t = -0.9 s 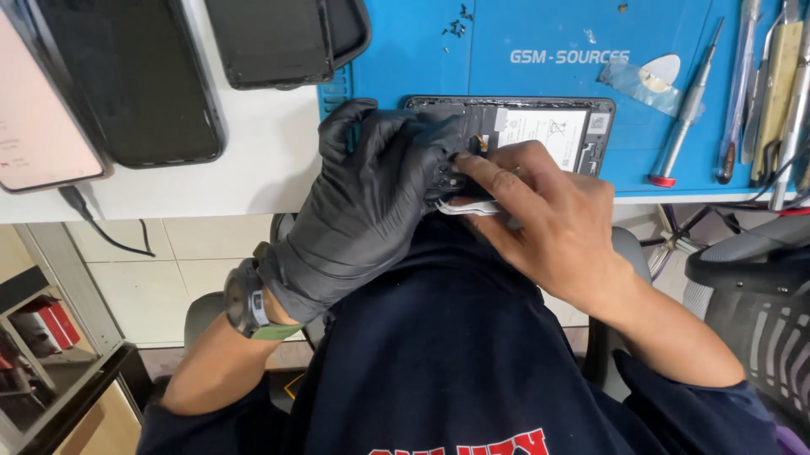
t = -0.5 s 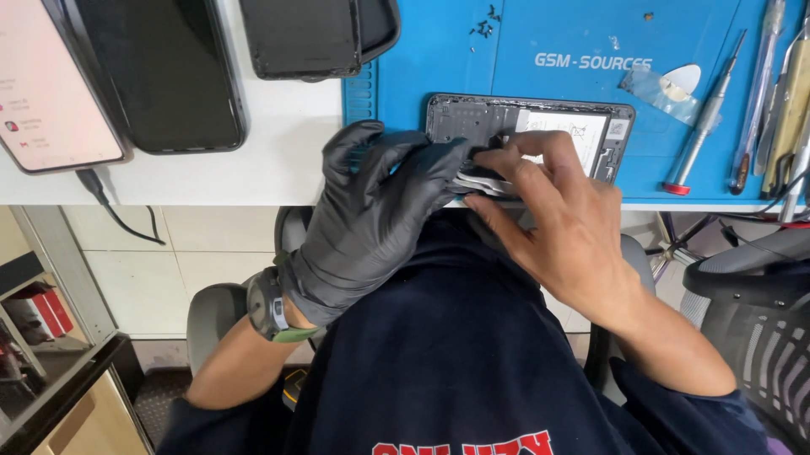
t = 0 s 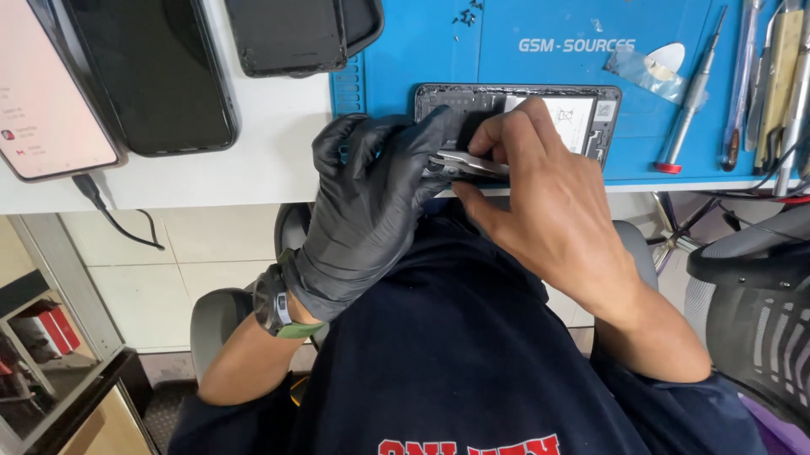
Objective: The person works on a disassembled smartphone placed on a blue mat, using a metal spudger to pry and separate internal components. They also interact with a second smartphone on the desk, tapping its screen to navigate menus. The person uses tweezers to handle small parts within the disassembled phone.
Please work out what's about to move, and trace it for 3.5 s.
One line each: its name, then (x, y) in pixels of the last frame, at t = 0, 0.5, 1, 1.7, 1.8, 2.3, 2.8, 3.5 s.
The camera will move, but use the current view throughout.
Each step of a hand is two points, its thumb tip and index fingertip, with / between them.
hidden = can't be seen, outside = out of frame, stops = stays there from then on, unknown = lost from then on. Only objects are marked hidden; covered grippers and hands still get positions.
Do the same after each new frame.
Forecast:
metal tweezers: (478, 166) (473, 168) (462, 175) (569, 152) (604, 128) (796, 102) (795, 95) (795, 95)
small black camera lens cover: hidden hidden hidden (400, 83) (386, 34) outside stops
silver screwdriver with red cap: (691, 99) (691, 99) (691, 99) (691, 99) (691, 99) (691, 99) (700, 81) (531, 178)
left hand: (412, 165)/(447, 113) (418, 163)/(442, 118) (444, 168)/(432, 115) (403, 102)/(365, 26) (388, 53)/outside (397, 23)/outside (434, 184)/(401, 137) (445, 178)/(396, 119)
right hand: (463, 185)/(484, 149) (462, 181)/(468, 151) (454, 185)/(459, 149) (520, 168)/(542, 101) (570, 137)/(583, 94) (763, 112)/(790, 82) (683, 121)/(712, 80) (534, 178)/(543, 169)

